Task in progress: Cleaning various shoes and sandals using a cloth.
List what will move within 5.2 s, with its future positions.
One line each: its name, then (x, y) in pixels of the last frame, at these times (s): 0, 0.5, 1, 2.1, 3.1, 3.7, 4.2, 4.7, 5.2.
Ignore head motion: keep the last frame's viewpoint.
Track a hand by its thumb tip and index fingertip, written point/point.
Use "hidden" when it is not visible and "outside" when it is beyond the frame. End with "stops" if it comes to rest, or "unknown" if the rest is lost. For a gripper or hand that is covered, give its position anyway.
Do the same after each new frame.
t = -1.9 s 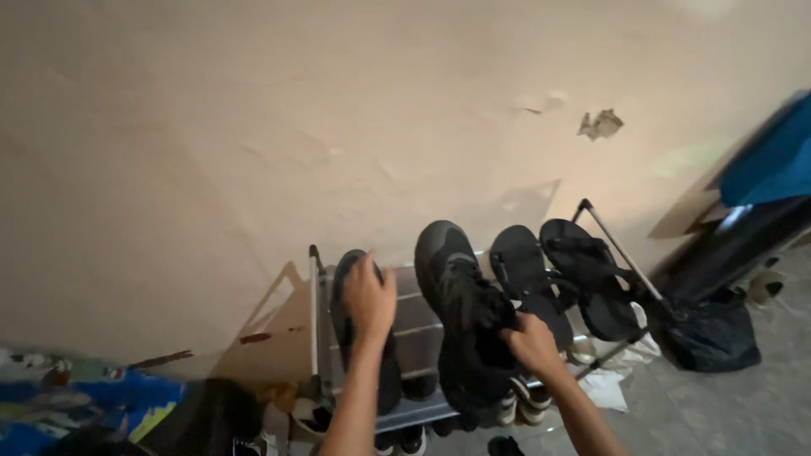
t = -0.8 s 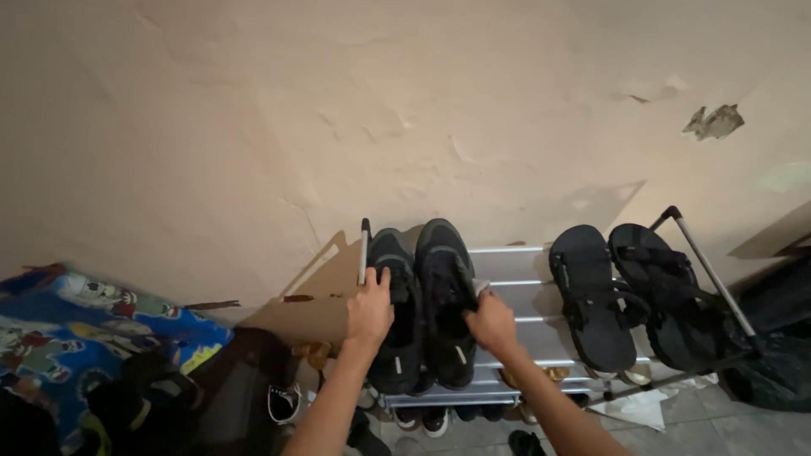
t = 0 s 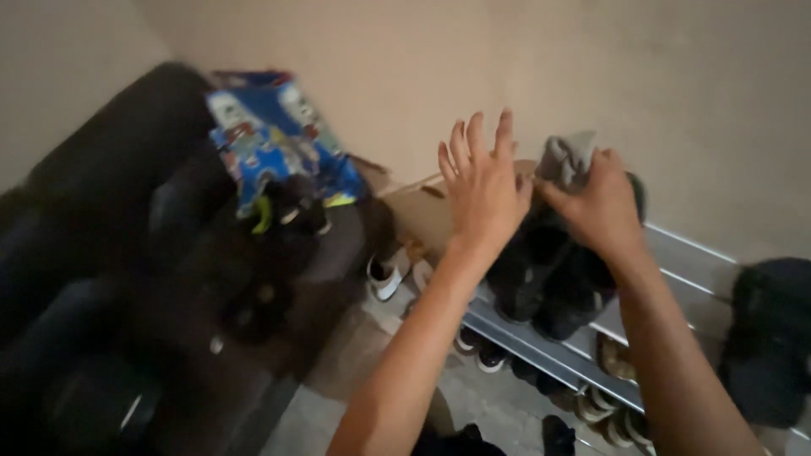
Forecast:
grey cloth: (565, 162) (362, 197) (314, 235) (292, 260) (388, 307) (597, 312) outside outside outside
black strap sandal with red tags: hidden hidden (216, 259) (261, 234) (347, 236) (608, 127) outside outside outside
black strap sandal with red tags: hidden hidden hidden (242, 251) (274, 259) (440, 137) outside outside outside
left hand: (526, 180)/(505, 111) (358, 258)/(325, 207) (222, 267)/(180, 236) (282, 266)/(281, 278) (283, 285)/(273, 282) (425, 205)/(410, 175) (737, 246)/(740, 240) outside/(790, 325) outside
right hand: (546, 190)/(577, 155) (349, 192)/(361, 181) (287, 219)/(308, 214) (283, 234)/(291, 243) (395, 262)/(400, 269) (656, 265)/(650, 244) outside outside outside

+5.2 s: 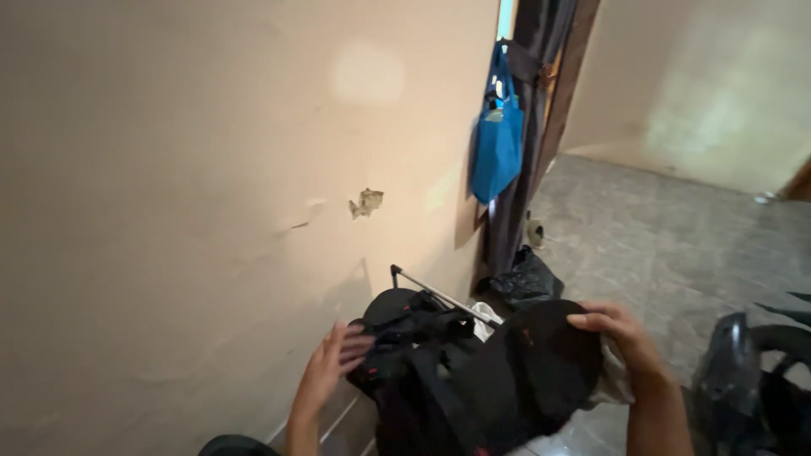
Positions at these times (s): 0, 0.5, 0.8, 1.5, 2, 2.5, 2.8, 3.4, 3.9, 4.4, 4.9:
grey cloth: (612, 377) (619, 285) (550, 301) (544, 302) (567, 288) (570, 333) (582, 391) (605, 411) (593, 435) outside (683, 363)
black strap sandal with red tags: (507, 380) (536, 373) (559, 399) (571, 382) (541, 378) (530, 377) (497, 366) (508, 378) (488, 345) (568, 333) (536, 348)
black strap sandal with red tags: (395, 348) (426, 365) stops
left hand: (340, 330)/(364, 333) (539, 371)/(519, 329) (552, 361)/(531, 320) (542, 362)/(524, 322) (545, 364)/(526, 345) (518, 361)/(499, 337) (477, 340)/(454, 316) (479, 350)/(455, 327) (449, 326)/(443, 313) (502, 313)/(504, 284) (520, 312)/(498, 285)
right hand: (581, 317)/(571, 312) (611, 269)/(623, 253) (531, 325)/(539, 318) (540, 333)/(529, 304) (603, 311)/(572, 283) (577, 331)/(563, 311) (578, 384)/(554, 363) (606, 405)/(586, 400) (579, 392)/(569, 402) (608, 433)/(595, 431) (709, 343)/(697, 337)

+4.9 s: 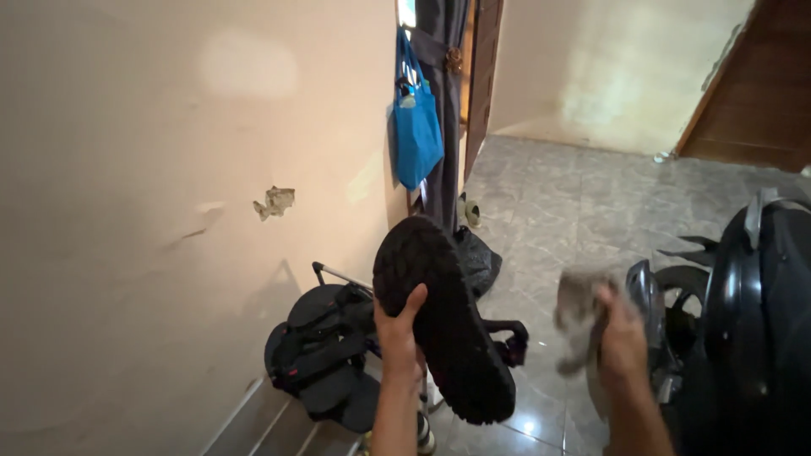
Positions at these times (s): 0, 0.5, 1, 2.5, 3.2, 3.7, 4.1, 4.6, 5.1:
grey cloth: (583, 310) (460, 339) (513, 365) (462, 267) (428, 396) (452, 330) (537, 311) (488, 324) (474, 337)
black strap sandal with red tags: (444, 319) (395, 315) (361, 306) (425, 340) (394, 304) (394, 320) (395, 328) (388, 318) (384, 297)
left hand: (424, 286)/(405, 261) (386, 292)/(359, 277) (315, 290)/(293, 276) (368, 311)/(428, 292) (382, 295)/(420, 295) (379, 307)/(420, 290) (365, 316)/(402, 302) (366, 296)/(400, 279) (351, 285)/(379, 267)
right hand: (601, 289)/(594, 284) (468, 376)/(454, 332) (506, 360)/(493, 347) (482, 268)/(470, 260) (439, 393)/(441, 385) (444, 338)/(450, 335) (551, 287)/(558, 288) (490, 328)/(484, 297) (456, 364)/(448, 321)

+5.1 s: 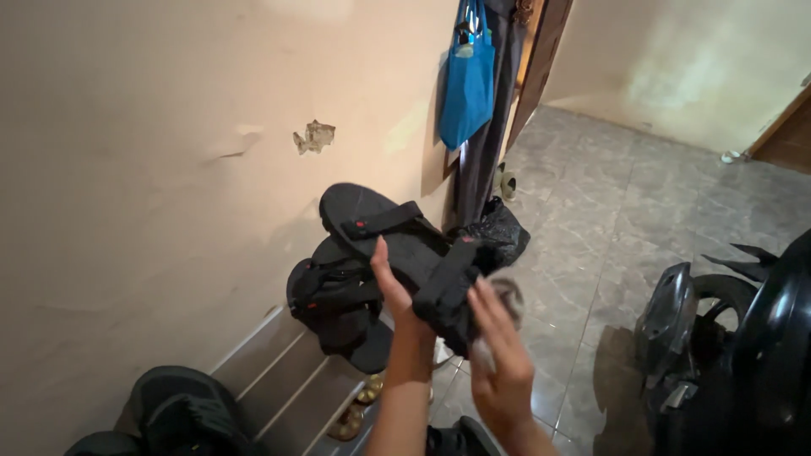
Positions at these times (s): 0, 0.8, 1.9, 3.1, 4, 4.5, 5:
grey cloth: (499, 310) (522, 295) (481, 198) (454, 260) (456, 332) (456, 326) (357, 366)
black strap sandal with red tags: (405, 263) (399, 261) (474, 318) (412, 279) (393, 294) (347, 280) (271, 346)
left hand: (374, 248)/(403, 234) (371, 248)/(402, 230) (438, 287)/(496, 287) (383, 269)/(349, 238) (334, 297)/(369, 267) (280, 275)/(312, 238) (226, 290)/(198, 309)
right hand: (477, 335)/(474, 291) (538, 276)/(520, 263) (500, 178)/(490, 172) (419, 267)/(436, 222) (449, 345)/(430, 319) (452, 341)/(440, 316) (348, 398)/(336, 352)

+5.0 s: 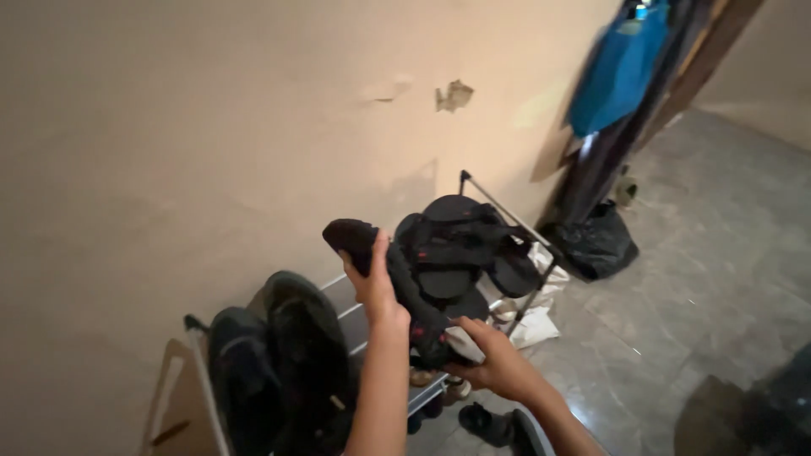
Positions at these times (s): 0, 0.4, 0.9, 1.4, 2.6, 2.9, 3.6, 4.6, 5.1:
grey cloth: (464, 345) (443, 348) (464, 338) (472, 309) (737, 331) (739, 307) (800, 298) (688, 336) (684, 303)
black strap sandal with red tags: (403, 298) (390, 311) (391, 309) (384, 314) (466, 320) stops
black strap sandal with red tags: (444, 253) (444, 253) (444, 253) (429, 246) (729, 366) (774, 371) outside (780, 345) (713, 327)
left hand: (378, 235)/(347, 243) (395, 277)/(357, 286) (409, 306)/(365, 299) (402, 302)/(362, 293) (661, 342)/(679, 338) (672, 352)/(693, 335) (683, 376)/(693, 296) (556, 294)/(616, 300) (543, 290)/(608, 309)
right hand: (448, 370)/(448, 324) (423, 344)/(426, 333) (466, 338)/(465, 326) (456, 283)/(457, 288) (718, 335)/(749, 301) (682, 285)/(692, 269) (792, 281)/(776, 261) (693, 327)/(664, 281) (712, 281)/(717, 248)

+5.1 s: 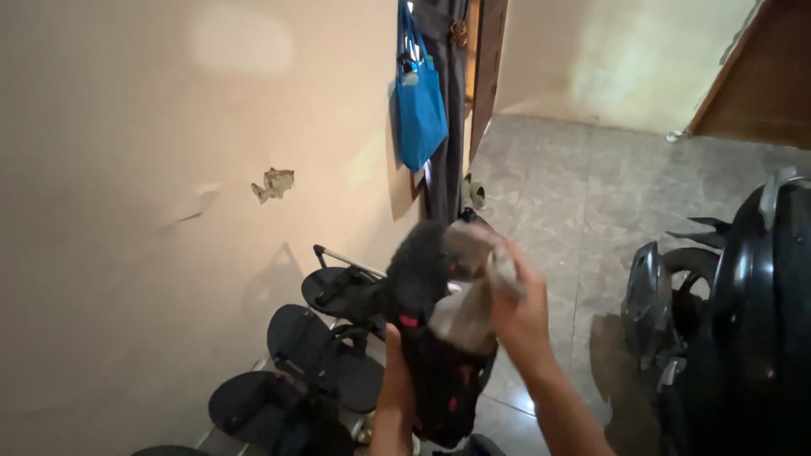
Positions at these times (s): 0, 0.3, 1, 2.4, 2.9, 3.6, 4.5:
grey cloth: (475, 291) (446, 325) (442, 297) (486, 379) (367, 330) (434, 349) (380, 283)
black strap sandal with red tags: (437, 336) (425, 334) (435, 326) (369, 331) (383, 325) (375, 329) (399, 342)
left hand: (384, 324)/(444, 313) (383, 315)/(445, 302) (402, 308)/(448, 309) (319, 310)/(311, 306) (322, 316)/(359, 297) (344, 306)/(317, 295) (395, 307)/(348, 279)
right hand: (484, 266)/(479, 238) (448, 330)/(430, 291) (435, 310)/(425, 279) (491, 392)/(496, 362) (390, 371)/(368, 338) (449, 360)/(445, 349) (387, 307)/(366, 265)

